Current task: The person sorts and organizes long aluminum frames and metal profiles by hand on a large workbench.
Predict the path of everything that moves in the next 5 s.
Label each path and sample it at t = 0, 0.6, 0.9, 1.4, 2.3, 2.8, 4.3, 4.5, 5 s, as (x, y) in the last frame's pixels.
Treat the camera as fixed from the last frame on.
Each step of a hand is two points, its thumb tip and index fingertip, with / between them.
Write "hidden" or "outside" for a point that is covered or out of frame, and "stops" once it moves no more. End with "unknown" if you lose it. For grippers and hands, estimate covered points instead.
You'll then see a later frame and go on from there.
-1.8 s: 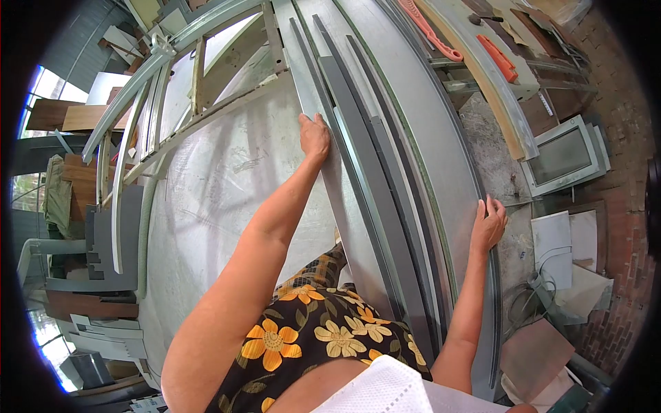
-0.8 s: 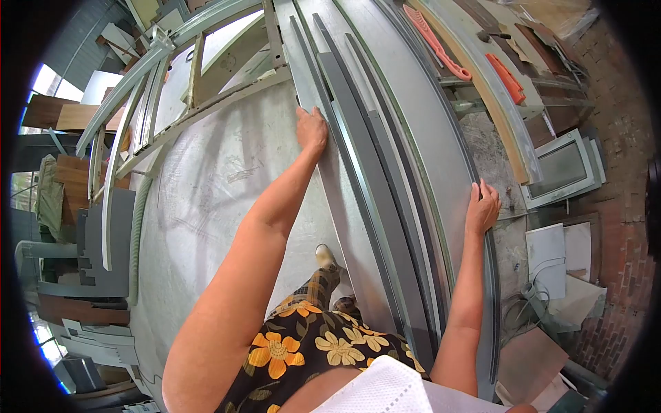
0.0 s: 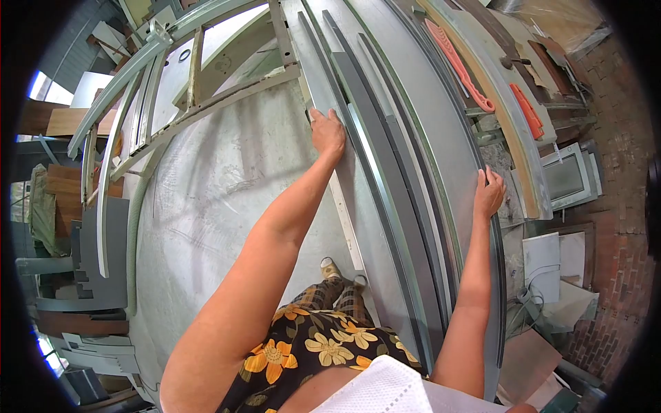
long thin dark gray strip: (478, 155) (483, 165) (479, 163) (474, 145) (472, 130) (464, 124) (432, 73) (430, 67) (428, 62)
metal sliding saw table with crosscut fence: (411, 173) (409, 170) (407, 161) (406, 148) (401, 133) (398, 126) (378, 87) (376, 84) (373, 82)
left hand: (332, 111)/(313, 111) (329, 96)/(312, 97) (327, 93)/(308, 94) (323, 87)/(306, 89) (318, 78)/(301, 80) (316, 73)/(299, 75) (305, 51)/(291, 55) (304, 48)/(290, 53) (303, 45)/(289, 49)
right hand: (482, 172)/(488, 167) (475, 154)/(486, 146) (496, 233)/(506, 225) (493, 207)/(500, 200) (484, 170)/(491, 165) (474, 154)/(480, 149) (435, 78)/(442, 75) (429, 69)/(435, 66) (422, 62)/(433, 56)

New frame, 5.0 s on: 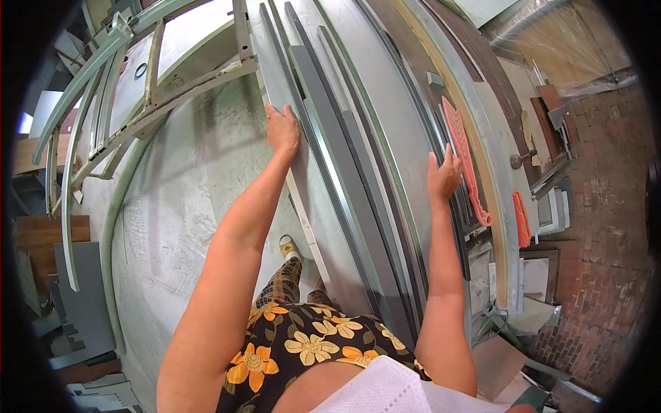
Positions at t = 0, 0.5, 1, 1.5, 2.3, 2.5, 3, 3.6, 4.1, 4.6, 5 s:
long thin dark gray strip: (440, 155) (442, 168) (439, 159) (442, 155) (440, 149) (440, 146) (438, 143) (436, 138) (432, 124) (428, 114) (422, 99)
metal sliding saw table with crosscut fence: (372, 170) (368, 177) (370, 172) (372, 169) (372, 168) (372, 166) (372, 163) (371, 158) (370, 150) (370, 143) (371, 139)
left hand: (287, 106)/(267, 107) (287, 105)/(267, 106) (286, 104)/(266, 104) (287, 104)/(267, 104) (286, 102)/(265, 101) (286, 102)/(265, 101) (285, 100)/(267, 101) (284, 96)/(264, 96) (281, 85)/(262, 86) (279, 74)/(261, 76) (278, 70)/(260, 71)
right hand: (434, 154)/(447, 147) (461, 265)/(471, 258) (459, 250)/(467, 243) (459, 223)/(467, 215) (452, 194)/(460, 186) (450, 187)/(458, 178) (447, 178)/(455, 169) (444, 171)/(452, 162) (441, 157)/(448, 148) (429, 125)/(437, 117) (419, 98)/(427, 89)

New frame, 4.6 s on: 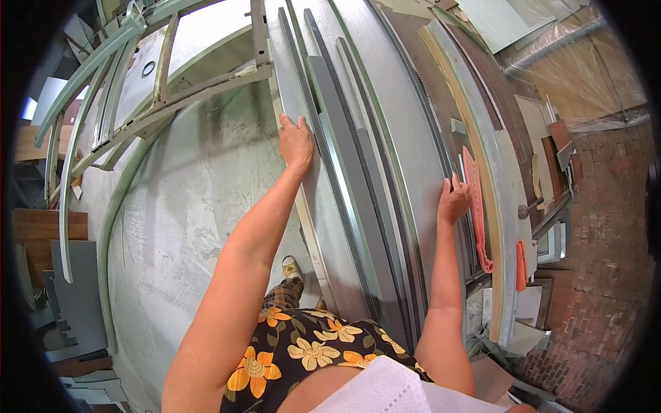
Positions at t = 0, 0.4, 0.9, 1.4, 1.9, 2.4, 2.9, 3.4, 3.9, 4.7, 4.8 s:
long thin dark gray strip: (447, 169) (443, 155) (442, 148) (436, 132) (434, 132) (433, 133) (429, 111) (419, 88) (404, 58) (391, 35) (390, 34)
metal sliding saw table with crosscut fence: (382, 181) (383, 177) (385, 173) (391, 170) (385, 174) (360, 164) (363, 155) (357, 123) stops
left hand: (302, 118)/(281, 115) (300, 112)/(280, 110) (300, 107)/(279, 105) (300, 106)/(280, 105) (301, 106)/(281, 104) (299, 107)/(282, 103) (300, 114)/(283, 106) (271, 66)/(276, 51) (370, 24)/(380, 15) (368, 20)/(378, 9) (369, 19)/(379, 8)
right hand: (447, 181)/(456, 174) (441, 153)/(450, 145) (438, 147)/(446, 137) (432, 130)/(436, 119) (429, 118)/(430, 110) (423, 107)/(427, 101) (412, 101)/(421, 90) (405, 91)/(416, 81) (399, 79)/(410, 73) (388, 43)/(397, 42) (389, 42)/(398, 39)

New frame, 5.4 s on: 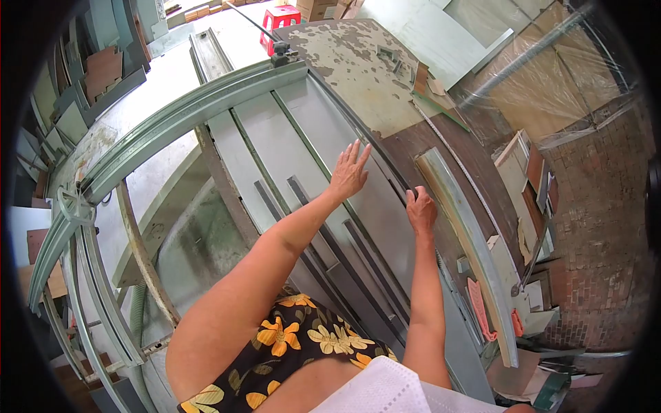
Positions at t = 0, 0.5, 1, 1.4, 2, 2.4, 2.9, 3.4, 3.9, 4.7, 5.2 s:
long thin dark gray strip: (401, 186) (396, 188) (437, 193) (446, 218) (420, 277) (443, 315) (445, 363) (441, 377) (418, 392) (445, 405) (456, 407)
left hand: (366, 171)/(369, 146) (365, 143)/(366, 139) (414, 157)/(415, 145) (445, 242)/(449, 222) (413, 219)/(417, 220) (446, 285)/(441, 284) (452, 360)/(444, 359) (437, 358)/(431, 358) (409, 334)/(412, 329) (449, 404)/(446, 403) outside
right hand: (409, 191)/(416, 188) (400, 201)/(403, 213) (449, 225)/(450, 238) (470, 300)/(466, 308) (450, 399)/(441, 404) outside/(465, 408) (443, 392)/(462, 385) (442, 395)/(449, 393) outside outside outside

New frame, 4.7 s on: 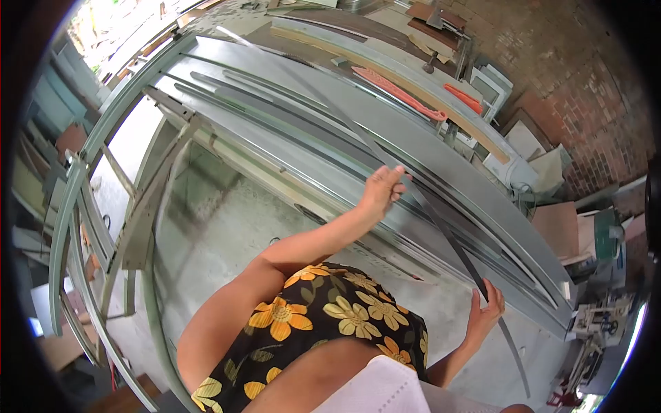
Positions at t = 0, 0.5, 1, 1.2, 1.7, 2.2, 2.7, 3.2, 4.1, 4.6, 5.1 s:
long thin dark gray strip: (398, 178) (452, 209) (447, 199) (433, 183) (417, 155) (415, 154) (428, 144) (441, 155) (475, 190) (490, 205) (505, 231)
metal sliding saw table with crosscut fence: (367, 150) (367, 150) (367, 150) (367, 150) (367, 150) (365, 148) (361, 142) (370, 150) (398, 169) (414, 175) (428, 187)
left hand: (400, 169)/(399, 176) (469, 219)/(460, 229) (467, 214)/(463, 218) (403, 185)/(400, 178) (311, 165)/(307, 179) (310, 165)/(310, 181) (319, 171)/(320, 186) (342, 184)/(340, 197) (388, 215)/(383, 226) (411, 227)/(403, 236) (427, 235)/(416, 242)
right hand: (476, 293)/(487, 282) (520, 305)/(524, 297) (525, 292)/(528, 285) (516, 272)/(519, 266) (509, 247)/(512, 241) (509, 246)/(511, 240) (521, 231)/(522, 226) (521, 235)/(522, 229) (537, 257)/(537, 252) (547, 277)/(549, 272) (556, 295)/(557, 290)

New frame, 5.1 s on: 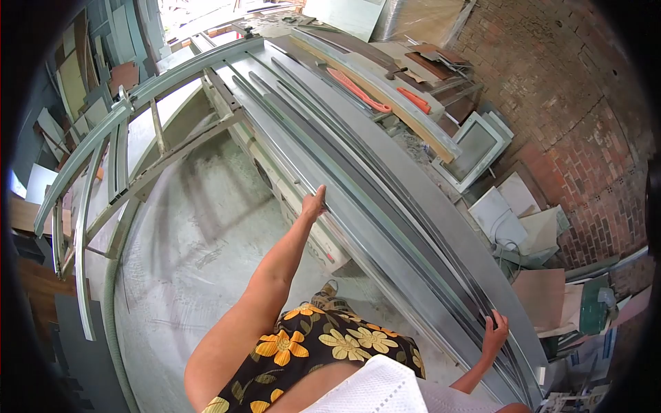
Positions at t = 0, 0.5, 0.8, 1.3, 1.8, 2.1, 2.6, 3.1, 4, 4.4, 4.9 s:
long thin dark gray strip: (415, 206) (434, 209) (450, 207) (455, 218) (458, 223) (456, 223) (456, 228) (455, 234) (453, 233) (452, 232) (448, 227)
metal sliding saw table with crosscut fence: (379, 189) (388, 190) (395, 189) (401, 200) (410, 209) (409, 211) (415, 219) (419, 227) (425, 234) (427, 234) (423, 230)
left hand: (324, 185)/(321, 198) (328, 189)/(324, 201) (327, 191)/(324, 204) (335, 201)/(334, 214) (344, 211)/(343, 225) (344, 217)/(344, 230) (352, 226)/(351, 241) (363, 240)/(359, 251) (377, 263)/(373, 272) stops
right hand: (490, 318)/(494, 312) (505, 323)/(509, 317) (515, 311)/(518, 307) (514, 312)/(516, 307) (511, 312)/(513, 306) (506, 308)/(509, 302) (501, 307)/(504, 300) (500, 307)/(503, 301) (497, 307)/(500, 300) (496, 306)/(500, 299) (491, 299)/(495, 292)

